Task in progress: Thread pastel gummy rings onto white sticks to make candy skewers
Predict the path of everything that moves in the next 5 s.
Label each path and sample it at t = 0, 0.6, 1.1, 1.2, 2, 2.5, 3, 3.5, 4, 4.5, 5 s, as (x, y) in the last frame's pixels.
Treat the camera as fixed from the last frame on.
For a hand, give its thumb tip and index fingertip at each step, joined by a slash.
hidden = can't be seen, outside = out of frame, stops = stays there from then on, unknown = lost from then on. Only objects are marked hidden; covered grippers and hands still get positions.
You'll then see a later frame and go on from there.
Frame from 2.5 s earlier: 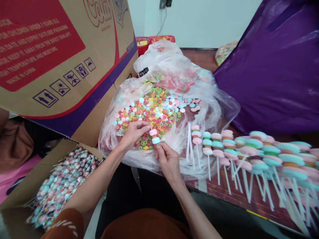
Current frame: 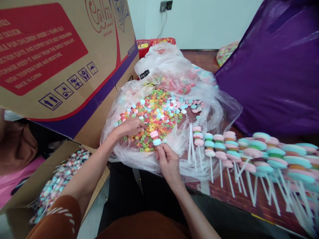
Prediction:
pink and blue candy skewer: (156, 139) (155, 139) (154, 139) (155, 139) (154, 139) (154, 139) (153, 139) (147, 142) stops
pink round candy: hidden (135, 135) (139, 132) (139, 132) (136, 133) (137, 133) (135, 135) (136, 128) (139, 130) (142, 133) (144, 135)
left hand: (142, 130)/(143, 132) (135, 139)/(139, 134) (140, 133)/(143, 132) (139, 131)/(141, 133) (137, 132)/(136, 134) (139, 134)/(140, 132) (137, 135)/(137, 133) (137, 129)/(137, 125) (139, 131)/(140, 126) (141, 134)/(144, 130) (141, 137)/(146, 132)
right hand: (159, 147)/(158, 156) (158, 147)/(156, 154) (157, 146)/(156, 154) (157, 146)/(156, 154) (157, 146)/(155, 154) (156, 147)/(156, 155) (156, 147)/(155, 154) (152, 151)/(150, 155) (152, 150)/(151, 157) (152, 149)/(153, 158) (151, 148)/(150, 155)

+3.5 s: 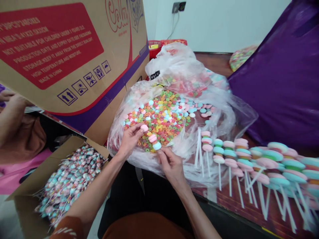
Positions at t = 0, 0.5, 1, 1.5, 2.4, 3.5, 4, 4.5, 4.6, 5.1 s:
pink and blue candy skewer: (155, 143) (154, 142) (154, 142) (154, 141) (219, 145) stops
pink round candy: (144, 128) (147, 130) (150, 133) (152, 135) (219, 137) stops
white skewer stick: hidden hidden hidden hidden hidden (189, 136) (179, 139) (169, 137) (168, 133) (171, 134)
blue round candy: hidden hidden hidden hidden hidden hidden (137, 110) (152, 126) (157, 131) (162, 141)
left hand: (145, 129)/(145, 125) (147, 131)/(147, 126) (148, 134)/(152, 130) (148, 137)/(153, 133) (149, 138)/(150, 134) (152, 105)/(155, 103) (137, 111)/(140, 108) unknown
right hand: (159, 152)/(156, 156) (159, 151)/(157, 158) (159, 150)/(159, 159) (158, 149)/(157, 156) (223, 158)/(215, 158) (189, 148)/(187, 148) (182, 150)/(179, 150) (171, 148)/(168, 148) (168, 143)/(165, 142) (164, 142)/(165, 145)

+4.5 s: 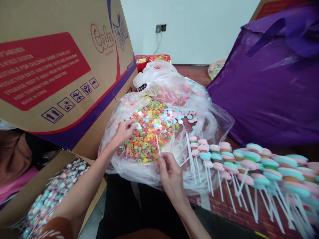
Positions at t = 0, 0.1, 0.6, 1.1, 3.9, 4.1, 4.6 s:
blue round candy: (142, 136) (147, 141) (152, 151) (149, 152) (160, 144) stops
right hand: (161, 158)/(158, 158) (158, 153)/(156, 152) (154, 152)/(155, 154) (154, 153)/(150, 152) (164, 151)/(159, 151) stops

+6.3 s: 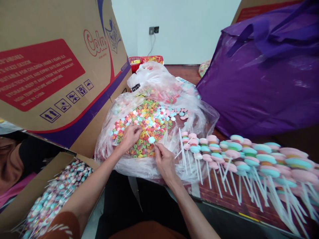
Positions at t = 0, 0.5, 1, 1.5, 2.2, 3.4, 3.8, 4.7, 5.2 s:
white skewer stick: (153, 142) (147, 144) (141, 148) (134, 157) (147, 145) (148, 147) (146, 148) (142, 149) (143, 146)
blue round candy: (152, 140) (146, 142) (140, 146) (132, 155) (146, 144) (148, 146) (146, 147) (142, 148) (142, 145)
blue round candy: hidden hidden hidden hidden hidden hidden (133, 131) (135, 138) (140, 140)
left hand: (142, 130)/(143, 132) (144, 136)/(141, 133) (135, 136)/(136, 136) (130, 146)/(130, 150) (135, 130)/(137, 132) (132, 131)/(134, 130) (134, 134)/(134, 128) (135, 141)/(137, 135) (137, 143)/(143, 138)
right hand: (156, 147)/(151, 146) (151, 148)/(145, 149) (146, 153)/(141, 154) (140, 160)/(137, 167) (148, 149)/(147, 155) (151, 151)/(148, 155) (149, 152)/(147, 155) (144, 151)/(143, 157) (144, 147)/(144, 154)

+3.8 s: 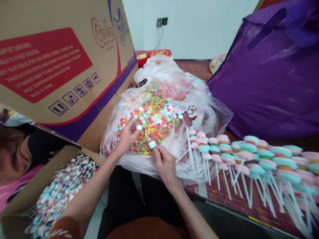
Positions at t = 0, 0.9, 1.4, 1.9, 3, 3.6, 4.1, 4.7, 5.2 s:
white skewer stick: (153, 145) (148, 146) (149, 143) (162, 141) (159, 143) (154, 143) (153, 143) (148, 143) (156, 140)
blue round candy: (152, 144) (148, 145) (148, 142) (162, 141) (160, 143) (154, 144) (153, 144) (148, 144) (156, 141)
blue round candy: (139, 127) (141, 134) (147, 137) (159, 135) (156, 136) (150, 136) (149, 137) (146, 136) (154, 134)
left hand: (140, 131)/(140, 124) (141, 137)/(143, 132) (143, 140)/(149, 135) (147, 130)/(150, 132) (148, 131)/(147, 130) (147, 130)/(147, 131) (147, 134)/(146, 132) (146, 132)/(145, 132) (149, 124)/(150, 125)
right hand: (156, 149)/(153, 152) (151, 148)/(149, 154) (151, 144)/(150, 151) (164, 146)/(161, 151) (163, 148)/(159, 152) (157, 148)/(154, 151) (156, 148)/(152, 149) (152, 149)/(149, 152) (158, 145)/(156, 151)

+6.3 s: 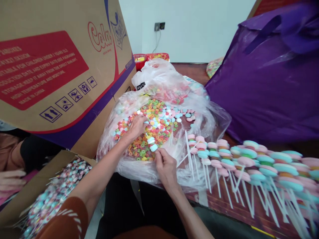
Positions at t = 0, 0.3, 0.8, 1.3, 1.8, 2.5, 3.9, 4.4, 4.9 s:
white skewer stick: (154, 147) (153, 147) (153, 147) (152, 147) (149, 150) (148, 150) (148, 149) (151, 150) (213, 153)
blue round candy: (154, 147) (154, 148) (153, 147) (153, 148) (149, 151) (148, 151) (149, 151) (152, 151) (213, 151)
blue round candy: (151, 141) (151, 141) (150, 141) (150, 141) (145, 144) (144, 144) (145, 144) (150, 146) (212, 144)
blue round candy: (147, 123) (146, 124) (140, 141) (137, 141) (131, 138) (132, 139) (142, 139) (148, 141) (210, 138)
left hand: (146, 124)/(149, 125) (146, 125)/(146, 126) (141, 142)/(137, 143) (137, 144)/(140, 137) (133, 139)/(133, 135) (135, 139)/(134, 135) (141, 142)/(144, 137) (147, 144)/(148, 138) (150, 145)/(153, 142)
right hand: (157, 151)/(154, 155) (157, 152)/(154, 156) (156, 152)/(153, 155) (156, 152)/(153, 155) (153, 155)/(149, 156) (152, 155)/(149, 157) (153, 155)/(151, 162) (157, 155)/(153, 162) (220, 161)/(218, 156)

